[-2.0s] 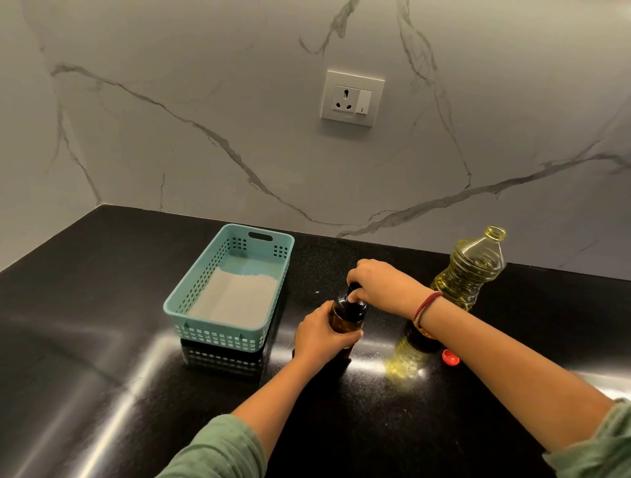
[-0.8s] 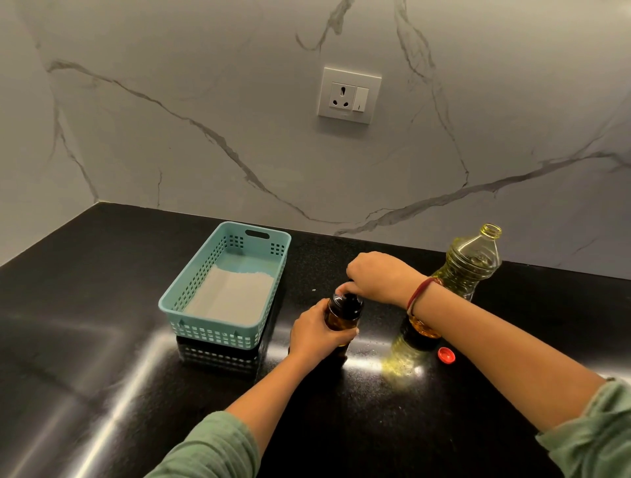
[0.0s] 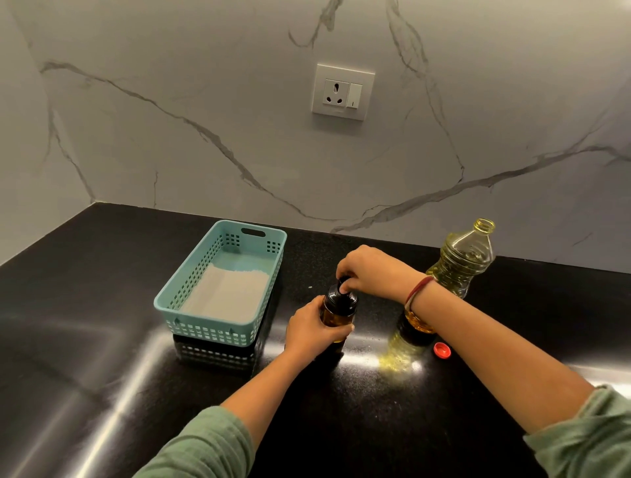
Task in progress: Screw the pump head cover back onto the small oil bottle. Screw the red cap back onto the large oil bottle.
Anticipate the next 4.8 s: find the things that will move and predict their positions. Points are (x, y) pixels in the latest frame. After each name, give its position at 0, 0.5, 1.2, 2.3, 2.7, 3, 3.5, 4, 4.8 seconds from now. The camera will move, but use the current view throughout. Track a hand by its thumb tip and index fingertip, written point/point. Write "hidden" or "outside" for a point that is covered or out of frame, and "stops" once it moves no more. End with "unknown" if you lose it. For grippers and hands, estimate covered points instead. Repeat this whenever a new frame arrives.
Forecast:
red bottle cap: (442, 350) (442, 350) (444, 350) (501, 211) (493, 215) (492, 217) (492, 217) (493, 219) (498, 215)
left hand: (354, 326)/(336, 309) (351, 330)/(308, 294) (416, 369)/(398, 346) (493, 245)/(474, 226) stops
right hand: (339, 284)/(334, 274) (390, 293)/(385, 285) (433, 358)/(440, 342) (493, 226)/(492, 204) (492, 228)/(477, 206) (494, 225)/(475, 211) (492, 220)/(472, 213) (487, 221)/(471, 219) (497, 221)/(480, 213)

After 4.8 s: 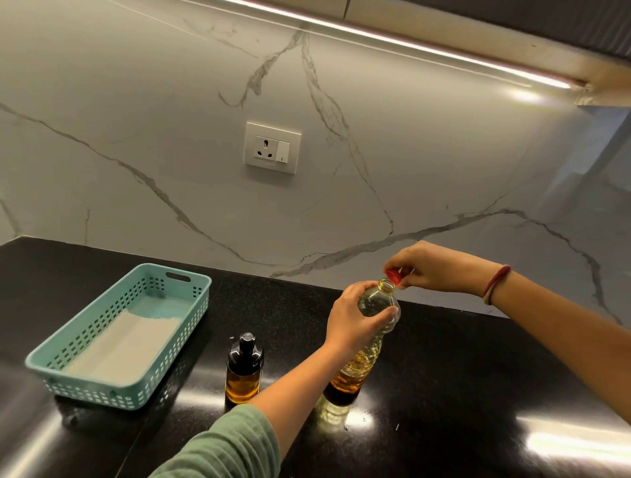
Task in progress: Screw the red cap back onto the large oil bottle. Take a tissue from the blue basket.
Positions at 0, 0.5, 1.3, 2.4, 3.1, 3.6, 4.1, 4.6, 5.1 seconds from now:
left hand: (396, 306)/(380, 283) (395, 305)/(378, 283) (396, 304)/(377, 281) (395, 305)/(377, 282) (395, 305)/(375, 280) (396, 306)/(375, 283) (397, 307)/(376, 283) (395, 305)/(358, 267) (260, 311)/(259, 291)
right hand: (395, 281)/(383, 271) (391, 278)/(376, 267) (381, 287)/(373, 277) (383, 287)/(376, 278) (383, 294)/(371, 268) (384, 291)/(374, 271) (384, 286)/(380, 275) (397, 271)/(405, 248) (327, 312)/(324, 298)

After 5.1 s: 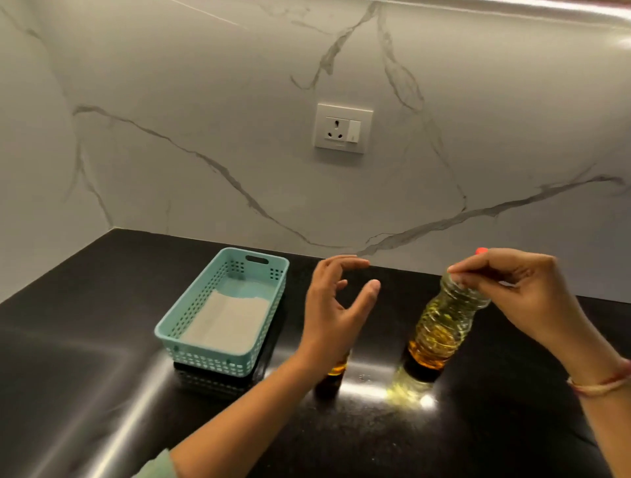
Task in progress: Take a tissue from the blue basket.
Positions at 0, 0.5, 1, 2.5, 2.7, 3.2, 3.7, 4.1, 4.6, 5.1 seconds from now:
left hand: (376, 283)/(369, 265) (264, 269)/(264, 260) (236, 291)/(240, 285) (241, 300)/(244, 299) (237, 300)/(240, 299) (237, 299)/(238, 297) (234, 299)/(234, 297) (234, 291)/(231, 296) (232, 298)/(225, 288) (231, 298)/(235, 275)
right hand: (460, 281)/(448, 268) (302, 267)/(305, 283) (273, 263)/(262, 264) (262, 283)/(243, 277) (251, 294)/(238, 280) (238, 300)/(237, 287) (245, 293)/(240, 291) (241, 294)/(237, 290) (239, 292)/(235, 282) (235, 284)/(231, 286)

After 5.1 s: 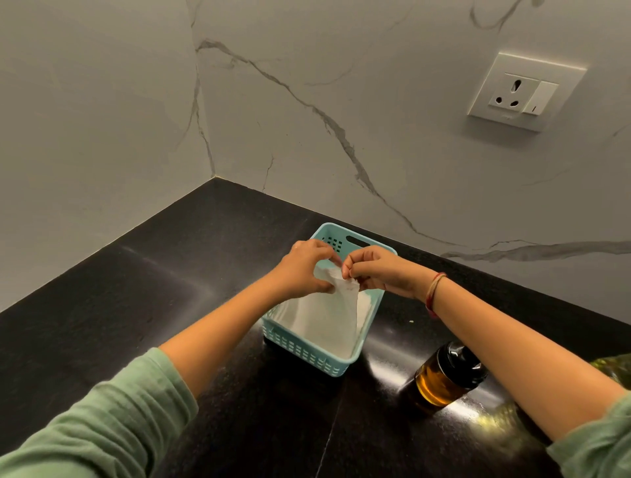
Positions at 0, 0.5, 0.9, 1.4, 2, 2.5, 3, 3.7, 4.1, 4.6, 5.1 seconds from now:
white tissue: (327, 312) (326, 309) (326, 303) (324, 301) (326, 296) (333, 288) (332, 285) (300, 256) (255, 274) (154, 272) (204, 277)
white tissue: hidden hidden hidden hidden hidden hidden hidden (331, 264) (320, 283) (312, 283) (318, 301)
left hand: (334, 287)/(340, 261) (328, 279)/(326, 270) (323, 263)/(324, 253) (328, 265)/(327, 253) (336, 277)/(325, 253) (330, 267)/(318, 245) (328, 266)/(314, 245) (269, 250)/(257, 232) (222, 262)/(209, 246) (110, 267)/(84, 268) (171, 266)/(154, 255)
right hand: (345, 275)/(342, 278) (338, 294)/(335, 265) (342, 287)/(344, 263) (336, 285)/(343, 265) (331, 272)/(335, 257) (337, 268)/(338, 246) (336, 265)/(340, 246) (349, 267)/(344, 248) (351, 266)/(342, 260) (347, 275)/(344, 264) (353, 296)/(332, 277)

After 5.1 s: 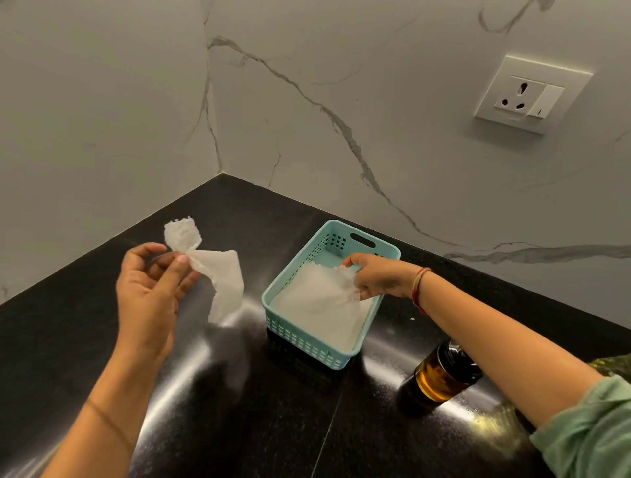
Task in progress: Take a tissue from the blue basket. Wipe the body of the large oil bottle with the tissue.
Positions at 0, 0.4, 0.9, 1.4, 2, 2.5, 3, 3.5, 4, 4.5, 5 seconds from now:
large clear oil bottle: (611, 367) (611, 367) (611, 367) (611, 367) (611, 367) (611, 367) (610, 388) (613, 442) (614, 444) (618, 442) (612, 437)
white tissue: (212, 266) (226, 274) (238, 268) (288, 262) (504, 380) outside outside outside outside outside outside
left hand: (181, 255)/(166, 243) (199, 261)/(189, 250) (214, 257)/(203, 246) (277, 251)/(268, 240) (536, 388)/(547, 362) outside outside outside outside outside outside
right hand: (356, 292)/(336, 272) (337, 285)/(344, 271) (343, 302)/(336, 299) (358, 284)/(347, 265) (550, 346)/(481, 344) outside outside outside outside outside outside

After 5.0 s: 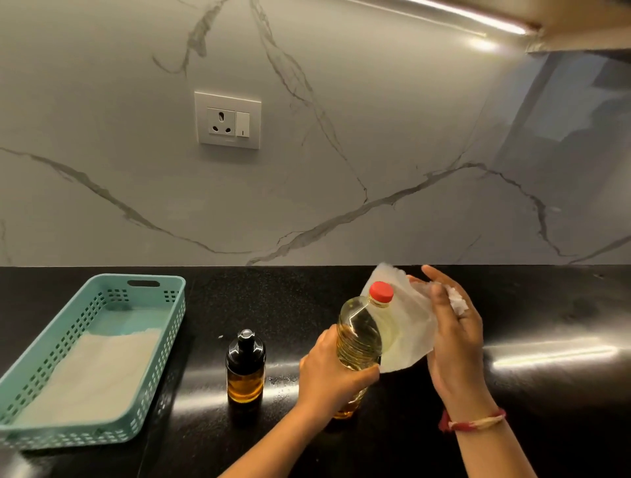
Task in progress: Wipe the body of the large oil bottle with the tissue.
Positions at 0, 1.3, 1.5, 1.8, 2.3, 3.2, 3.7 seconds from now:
white tissue: (405, 317) (394, 328) (387, 318) (393, 347) (391, 342) (378, 340) (345, 307)
left hand: (382, 369)/(359, 337) (384, 366)/(361, 336) (377, 364)/(357, 333) (383, 361)/(358, 331) (380, 364)/(359, 333) (381, 360)/(359, 328) (377, 364)/(355, 321)
right hand: (436, 285)/(424, 265) (370, 356)/(372, 290) (364, 336)/(348, 291) (390, 354)/(389, 302) (389, 301)/(394, 294) (396, 361)/(379, 297) (372, 253)/(330, 308)

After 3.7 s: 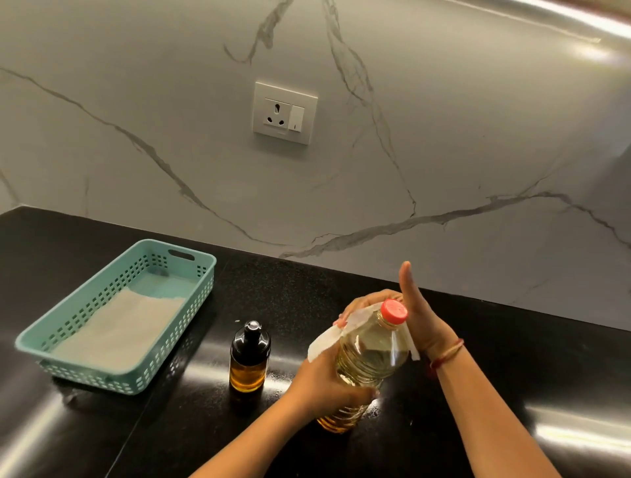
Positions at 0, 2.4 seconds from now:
white tissue: (355, 323) (387, 352)
left hand: (380, 394)/(368, 341) (364, 356)/(355, 336)
right hand: (395, 273)/(342, 320) (339, 388)/(344, 345)

